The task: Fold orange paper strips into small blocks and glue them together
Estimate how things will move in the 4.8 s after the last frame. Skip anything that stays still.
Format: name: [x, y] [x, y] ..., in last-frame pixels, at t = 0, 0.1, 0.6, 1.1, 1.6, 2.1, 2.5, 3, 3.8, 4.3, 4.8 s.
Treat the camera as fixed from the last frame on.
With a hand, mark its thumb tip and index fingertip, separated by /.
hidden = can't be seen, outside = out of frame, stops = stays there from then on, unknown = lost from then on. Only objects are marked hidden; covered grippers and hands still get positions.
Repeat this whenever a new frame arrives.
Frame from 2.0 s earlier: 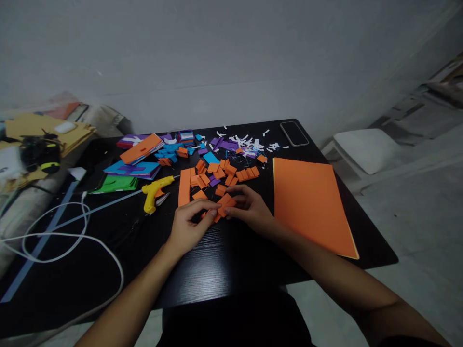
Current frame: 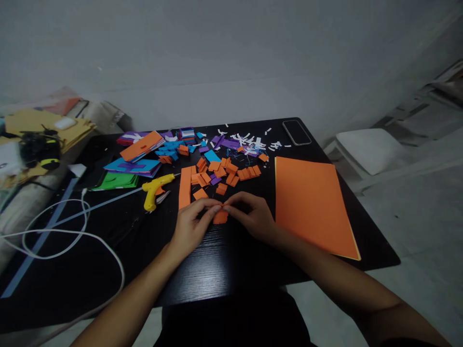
creased orange paper strip: [221, 215] [221, 214] [220, 206] [221, 206] [219, 204] [218, 205] [221, 205] [225, 209] [227, 210] [227, 218] [228, 215]
left hand: [218, 207]/[222, 205] [218, 207]/[222, 205] [211, 202]/[214, 201] [210, 208]/[214, 196] [215, 201]/[212, 203] [213, 199]/[209, 205] [221, 205]/[216, 208] [218, 201]/[217, 210] [222, 210]/[216, 197] [219, 208]/[219, 199] [217, 208]/[217, 197]
right hand: [224, 208]/[225, 207] [224, 208]/[225, 206] [227, 207]/[227, 206] [227, 206]/[227, 203] [225, 208]/[224, 206] [224, 210]/[223, 203] [226, 209]/[226, 200] [227, 206]/[224, 199] [226, 203]/[230, 209] [225, 204]/[227, 213] [228, 199]/[229, 209]

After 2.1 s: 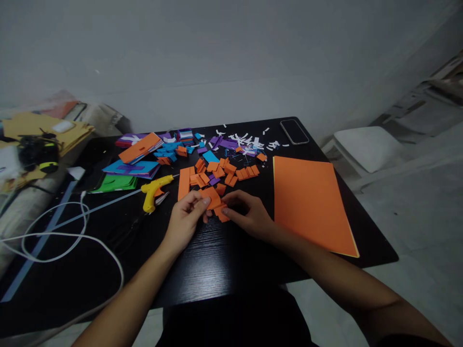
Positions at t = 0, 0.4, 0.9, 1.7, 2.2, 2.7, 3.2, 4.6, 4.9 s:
creased orange paper strip: [216, 205] [220, 205] [223, 209] [225, 210] [226, 218] [227, 215] [223, 215] [223, 215] [229, 214]
left hand: [211, 199]/[207, 205] [219, 205]/[215, 208] [216, 201]/[215, 210] [221, 210]/[215, 197] [218, 208]/[218, 199] [215, 208]/[216, 197] [207, 198]/[205, 198] [222, 208]/[213, 199] [223, 210]/[220, 206]
right hand: [222, 210]/[222, 203] [224, 209]/[224, 200] [226, 206]/[223, 199] [224, 203]/[229, 208] [223, 204]/[226, 213] [226, 199]/[228, 208] [220, 215]/[224, 210] [219, 214]/[219, 208] [223, 205]/[225, 198]

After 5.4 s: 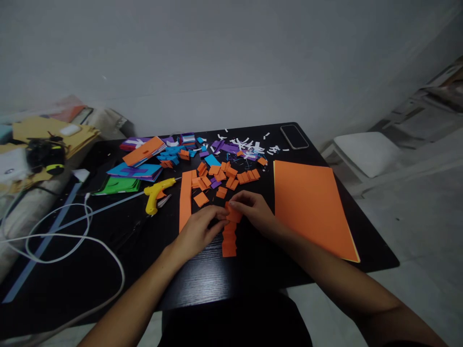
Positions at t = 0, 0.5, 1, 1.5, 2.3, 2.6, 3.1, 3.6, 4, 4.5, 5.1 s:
creased orange paper strip: [230, 229] [225, 215] [225, 211] [222, 212] [217, 208] [218, 208] [223, 218] [223, 217] [226, 216] [224, 210] [224, 207]
left hand: [226, 222]/[228, 216] [220, 212]/[220, 207] [218, 210]/[216, 205] [220, 208]/[214, 199] [214, 204]/[212, 209] [215, 205]/[213, 207] [214, 209]/[215, 213] [211, 207]/[215, 211] [218, 205]/[216, 205] [219, 208]/[214, 203] [220, 211]/[218, 208]
right hand: [228, 204]/[231, 204] [230, 197]/[233, 193] [224, 209]/[224, 207] [224, 211]/[222, 209] [222, 216]/[222, 215] [222, 213]/[222, 216] [223, 212]/[221, 213] [225, 212]/[222, 209] [232, 205]/[228, 207] [230, 206]/[228, 198] [226, 208]/[225, 200]

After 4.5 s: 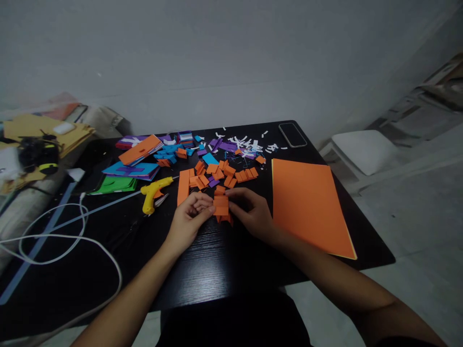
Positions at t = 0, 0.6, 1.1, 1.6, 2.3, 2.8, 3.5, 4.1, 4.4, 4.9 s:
left hand: [217, 207]/[211, 202] [218, 210]/[216, 207] [223, 214]/[218, 205] [219, 209]/[218, 208] [215, 208]/[213, 202] [217, 210]/[216, 207] stops
right hand: [228, 205]/[226, 196] [224, 207]/[223, 199] [228, 199]/[229, 197] [226, 199]/[230, 190] [225, 204]/[224, 202] [224, 205]/[225, 202] [226, 205]/[225, 201] [225, 206]/[225, 203] [225, 207]/[221, 204] [223, 210]/[220, 204]

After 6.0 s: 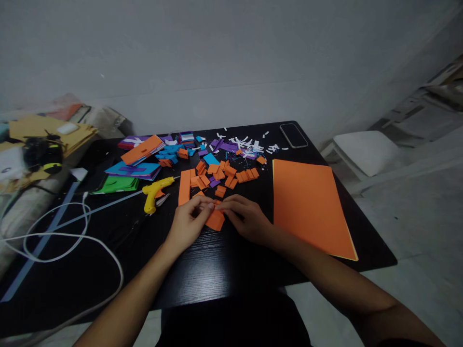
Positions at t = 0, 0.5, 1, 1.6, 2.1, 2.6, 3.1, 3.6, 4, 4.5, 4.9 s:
creased orange paper strip: [216, 217] [218, 211] [220, 204] [219, 206] [219, 209] stops
left hand: [214, 204]/[216, 204] [212, 204]/[216, 207] [216, 210]/[215, 203] [222, 211]/[219, 203] [223, 210]/[218, 208] [221, 208]/[211, 212] [222, 209]/[212, 212] [222, 208]/[214, 211] [224, 208]/[214, 217] [222, 209]/[218, 212] [220, 208]/[217, 210]
right hand: [227, 211]/[214, 211] [224, 215]/[222, 212] [223, 211]/[226, 204] [225, 206]/[225, 201] [222, 210]/[223, 206] [219, 219]/[221, 209] [220, 215]/[221, 208] stops

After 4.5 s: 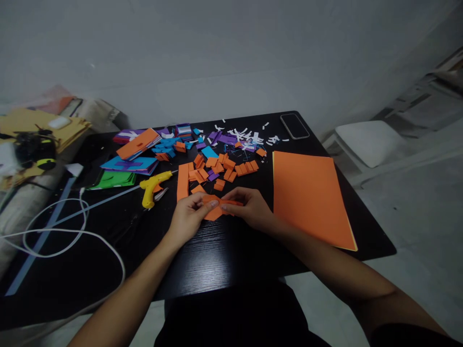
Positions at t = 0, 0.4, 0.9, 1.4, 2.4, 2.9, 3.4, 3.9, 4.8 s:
left hand: [221, 202]/[217, 205] [219, 202]/[216, 204] [223, 204]/[221, 204] [222, 204]/[221, 205] [212, 206]/[219, 205] [222, 217]/[225, 203] [221, 205]/[213, 191] [218, 203]/[218, 199] [221, 210]/[214, 195]

